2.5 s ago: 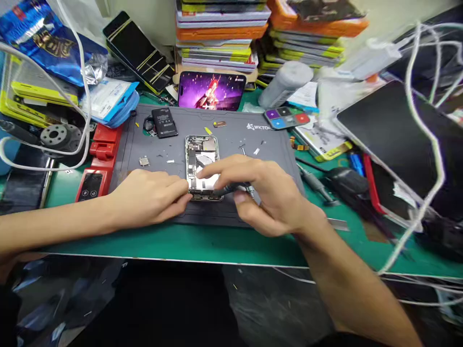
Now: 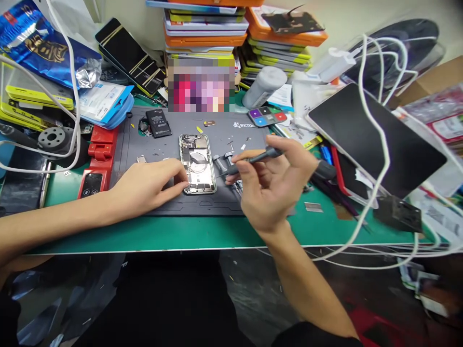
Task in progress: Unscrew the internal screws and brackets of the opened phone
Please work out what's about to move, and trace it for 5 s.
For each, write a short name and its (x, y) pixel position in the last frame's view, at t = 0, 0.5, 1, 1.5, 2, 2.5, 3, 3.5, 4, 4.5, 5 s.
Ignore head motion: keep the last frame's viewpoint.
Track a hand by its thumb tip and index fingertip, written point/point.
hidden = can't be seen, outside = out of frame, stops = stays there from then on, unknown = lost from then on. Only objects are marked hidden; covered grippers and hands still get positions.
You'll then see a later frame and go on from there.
dark grey precision screwdriver: (252, 161) (238, 166) (235, 170) (234, 176) (233, 176) (237, 182) (226, 188) (233, 186) (246, 171) (241, 174) (236, 176)
left hand: (182, 184)/(181, 185) (184, 185)/(182, 186) (182, 184)/(180, 187) (183, 185)/(179, 187) (184, 186)/(181, 186) (184, 192)/(186, 192) (185, 192)/(187, 193) (182, 192)/(183, 193) (181, 190)/(178, 194) (183, 190)/(186, 192) (186, 186)/(185, 186)
right hand: (240, 167)/(267, 145) (229, 174)/(248, 148) (223, 178)/(237, 159) (231, 183)/(232, 164) (237, 182)/(237, 160) (227, 190)/(252, 161) (216, 197)/(230, 176) (225, 193)/(241, 170) (236, 177)/(258, 153) (234, 179)/(247, 157) (230, 181)/(236, 159)

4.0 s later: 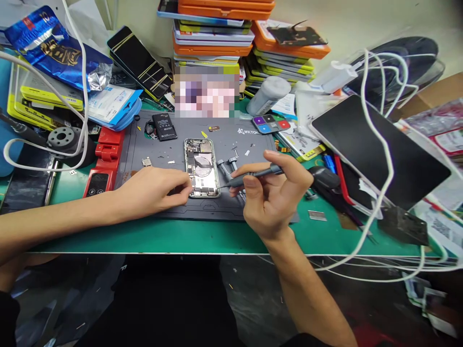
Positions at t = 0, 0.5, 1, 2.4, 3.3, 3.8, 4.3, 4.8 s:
dark grey precision screwdriver: (253, 175) (247, 178) (243, 180) (237, 181) (248, 178) (231, 186) (297, 174) (224, 195)
left hand: (186, 192)/(183, 197) (188, 192)/(191, 194) (191, 188)/(190, 189) (188, 193)/(188, 194) (190, 192)/(191, 194) (191, 195)/(193, 197) (197, 187)/(191, 191) (173, 119)/(168, 131)
right hand: (242, 181)/(266, 158) (240, 182)/(255, 161) (236, 185)/(244, 163) (239, 190)/(238, 166) (247, 186)/(265, 160) (228, 195)/(241, 177) (293, 179)/(305, 152) (215, 197)/(216, 195)

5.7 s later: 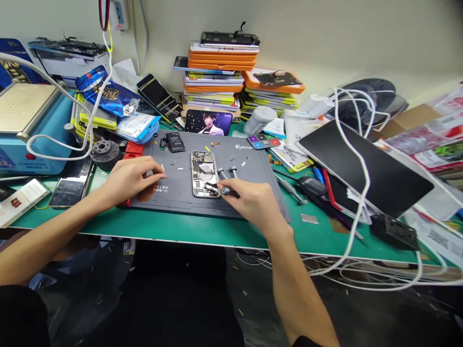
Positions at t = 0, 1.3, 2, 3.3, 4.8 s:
dark grey precision screwdriver: (223, 190) (279, 181) (276, 181) stops
small black and silver phone component: (162, 177) (170, 185) stops
left hand: (163, 175)/(159, 176) (166, 185)/(164, 183) (165, 182)/(168, 183) (165, 180)/(167, 178) (165, 183)/(162, 184)
right hand: (225, 188)/(218, 187) (269, 188)/(301, 162) (266, 188)/(295, 163) (265, 189)/(292, 164) (264, 190)/(291, 166)

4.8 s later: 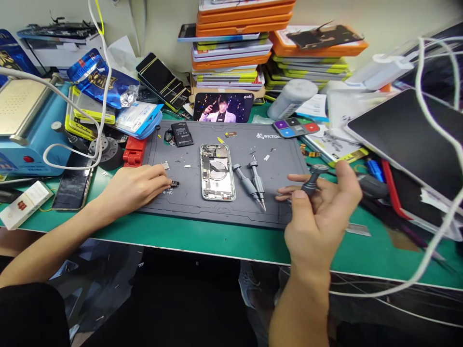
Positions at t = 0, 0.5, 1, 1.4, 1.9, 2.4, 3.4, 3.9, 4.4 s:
dark grey precision screwdriver: (310, 185) (310, 186) (311, 186) (311, 184) (317, 183) (342, 192) (329, 192) (328, 194) (335, 198)
left hand: (167, 185)/(165, 185) (167, 188)/(165, 186) (167, 186)/(168, 185) (167, 184)/(168, 181) (168, 181)/(162, 175) (169, 183)/(166, 173) (204, 200)/(206, 186) (205, 200)/(205, 179) (201, 202)/(203, 184)
right hand: (293, 194)/(335, 162) (294, 194)/(338, 162) (293, 194)/(335, 162) (294, 193)/(335, 161) (299, 191)/(331, 164) (335, 192)/(342, 186) (313, 192)/(338, 173) (313, 192)/(336, 173) (341, 194)/(364, 178)

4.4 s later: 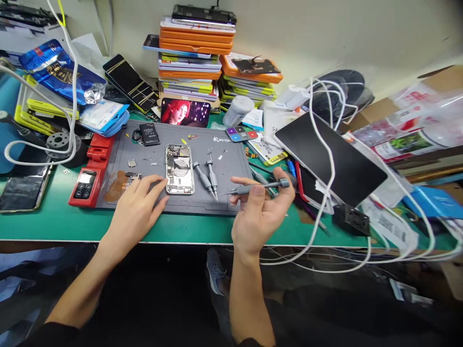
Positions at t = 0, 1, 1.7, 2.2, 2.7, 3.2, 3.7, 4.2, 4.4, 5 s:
dark grey precision screwdriver: (257, 188) (175, 171) (170, 172) (175, 178) (189, 176) (245, 174) (222, 175) (202, 174) stops
grey precision screwdriver: (213, 176) (213, 176) (213, 176) (213, 176) (213, 176) (213, 176) (213, 176) (209, 172) (210, 172) (203, 171)
left hand: (165, 198)/(167, 182) (166, 202)/(167, 185) (165, 200)/(167, 184) (169, 193)/(168, 186) (170, 190)/(171, 189) (172, 187)/(172, 187) (171, 189)/(170, 186) (171, 194)/(173, 188) stops
right hand: (259, 185)/(272, 173) (180, 187)/(190, 167) (180, 189)/(184, 162) (184, 190)/(191, 164) (190, 188)/(207, 160) (247, 175)/(263, 153) (224, 181)/(223, 179) (207, 173)/(213, 178) (209, 172)/(213, 178) (204, 173)/(212, 156)

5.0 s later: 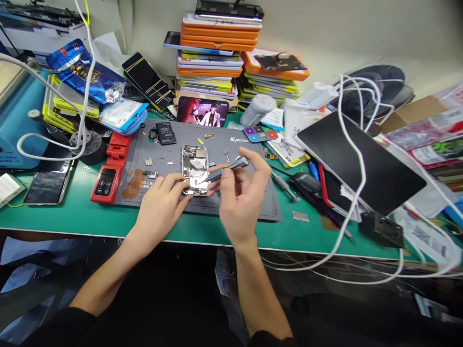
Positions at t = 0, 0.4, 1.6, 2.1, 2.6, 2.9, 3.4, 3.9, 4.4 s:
grey precision screwdriver: (224, 171) (212, 173) (210, 175) (221, 178) (247, 184) (235, 182) (189, 190) stops
left hand: (189, 195)/(187, 186) (189, 194)/(188, 186) (188, 195)/(188, 183) (189, 191)/(189, 189) (188, 189)/(190, 183) (186, 189)/(190, 183) (181, 187)/(182, 186) stops
right hand: (227, 172)/(236, 155) (212, 180)/(221, 157) (211, 186)/(220, 159) (211, 186)/(234, 159) (242, 190)/(259, 165) (232, 189)/(242, 164) (198, 189)/(191, 187) stops

